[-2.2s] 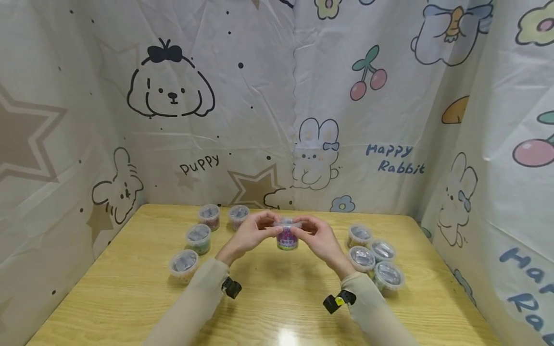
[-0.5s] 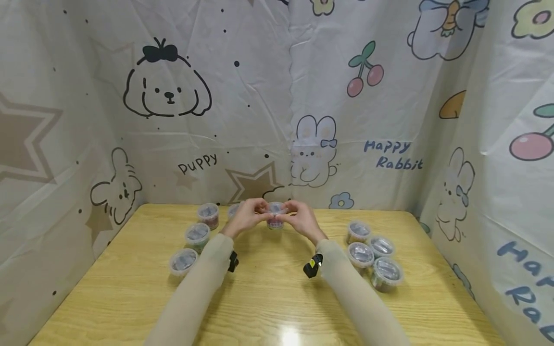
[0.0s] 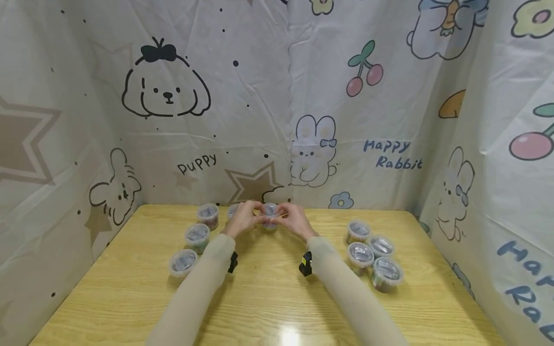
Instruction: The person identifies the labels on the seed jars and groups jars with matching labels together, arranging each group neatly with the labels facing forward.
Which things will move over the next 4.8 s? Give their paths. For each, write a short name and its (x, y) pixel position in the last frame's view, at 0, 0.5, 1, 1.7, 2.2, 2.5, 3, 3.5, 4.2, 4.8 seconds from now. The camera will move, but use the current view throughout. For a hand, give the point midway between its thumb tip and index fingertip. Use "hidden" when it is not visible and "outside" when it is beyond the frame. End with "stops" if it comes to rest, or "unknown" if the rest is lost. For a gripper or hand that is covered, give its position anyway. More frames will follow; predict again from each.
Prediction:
clear jar with orange label: (359, 258) (359, 258) (359, 258) (359, 258) (359, 258) (359, 258) (359, 258) (354, 256) (344, 254) (321, 244)
left hand: (267, 215) (264, 219) (263, 217) (272, 214) (296, 227) (308, 234) (332, 247) (343, 254) (338, 257) (316, 245)
right hand: (273, 216) (269, 219) (268, 218) (284, 214) (305, 218) (325, 221) (352, 236) (350, 241) (340, 239) (324, 229)

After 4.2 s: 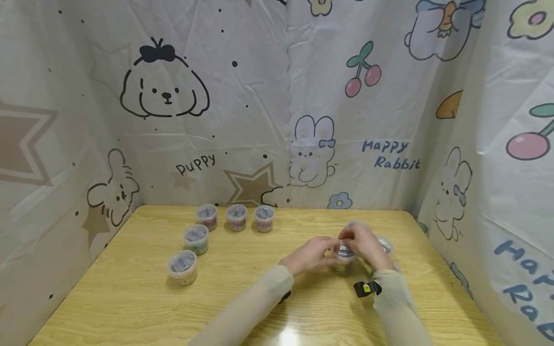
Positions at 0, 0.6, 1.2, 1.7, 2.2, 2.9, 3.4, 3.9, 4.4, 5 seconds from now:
clear jar with orange label: (344, 254) (321, 244) (300, 231) (292, 229) (288, 229) (286, 228) (284, 231) (281, 226) (284, 231) (280, 227)
left hand: (337, 257) (315, 245) (297, 230) (290, 226) (284, 222) stops
right hand: (339, 239) (323, 229) (304, 229) (298, 226) (295, 223) (291, 221) (291, 225) (288, 219) stops

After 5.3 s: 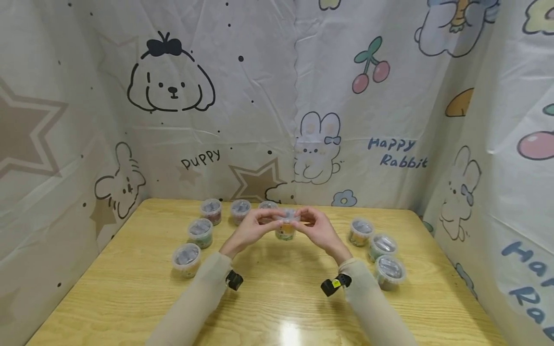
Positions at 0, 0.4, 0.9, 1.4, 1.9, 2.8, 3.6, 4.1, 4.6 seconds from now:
clear jar with orange label: (286, 225) (282, 223) (283, 223) (283, 222) (280, 224) (250, 243) (227, 263) stops
left hand: (283, 217) (282, 217) (282, 216) (278, 215) (273, 220) (243, 243) (219, 264) (217, 265) (223, 261)
right hand: (292, 219) (289, 218) (287, 216) (288, 216) (283, 220) (255, 242) (234, 263) (232, 264) (233, 258)

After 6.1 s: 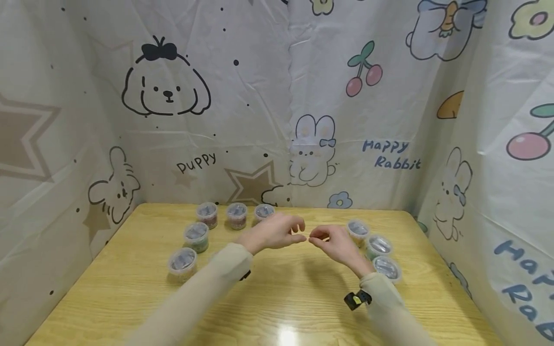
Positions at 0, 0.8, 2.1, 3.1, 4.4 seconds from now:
clear jar with teal label: (387, 271) (387, 271) (379, 272) (346, 260) (309, 232)
left hand: (303, 233) (335, 252) (369, 270) (339, 256) (302, 230)
right hand: (307, 237) (355, 241) (384, 275) (353, 264) (313, 233)

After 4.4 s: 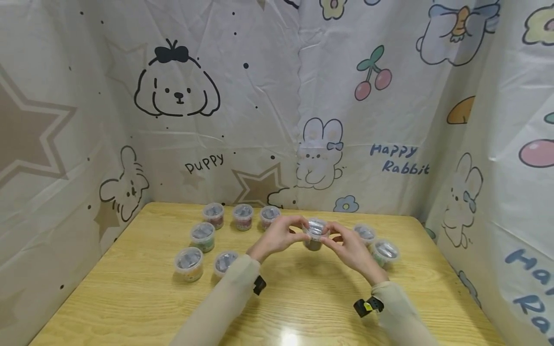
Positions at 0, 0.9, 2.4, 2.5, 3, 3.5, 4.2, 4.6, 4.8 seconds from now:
clear jar with teal label: (315, 235) (306, 231) (295, 229) (294, 229) (294, 225) stops
left hand: (308, 233) (300, 223) (289, 220) (289, 219) (289, 217) stops
right hand: (320, 235) (312, 227) (301, 220) (300, 219) (299, 218) (298, 215) stops

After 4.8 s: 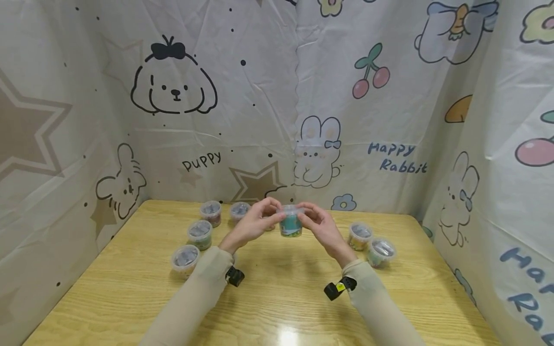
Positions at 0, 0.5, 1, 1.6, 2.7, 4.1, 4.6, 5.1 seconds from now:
clear jar with teal label: (291, 221) (288, 219) (286, 224) (281, 224) (272, 223) (240, 228) (234, 234) (235, 234)
left hand: (283, 212) (284, 213) (282, 214) (278, 214) (266, 217) (232, 229) (228, 233) (227, 234)
right hand: (296, 210) (292, 213) (292, 216) (286, 215) (276, 214) (244, 229) (239, 234) (239, 237)

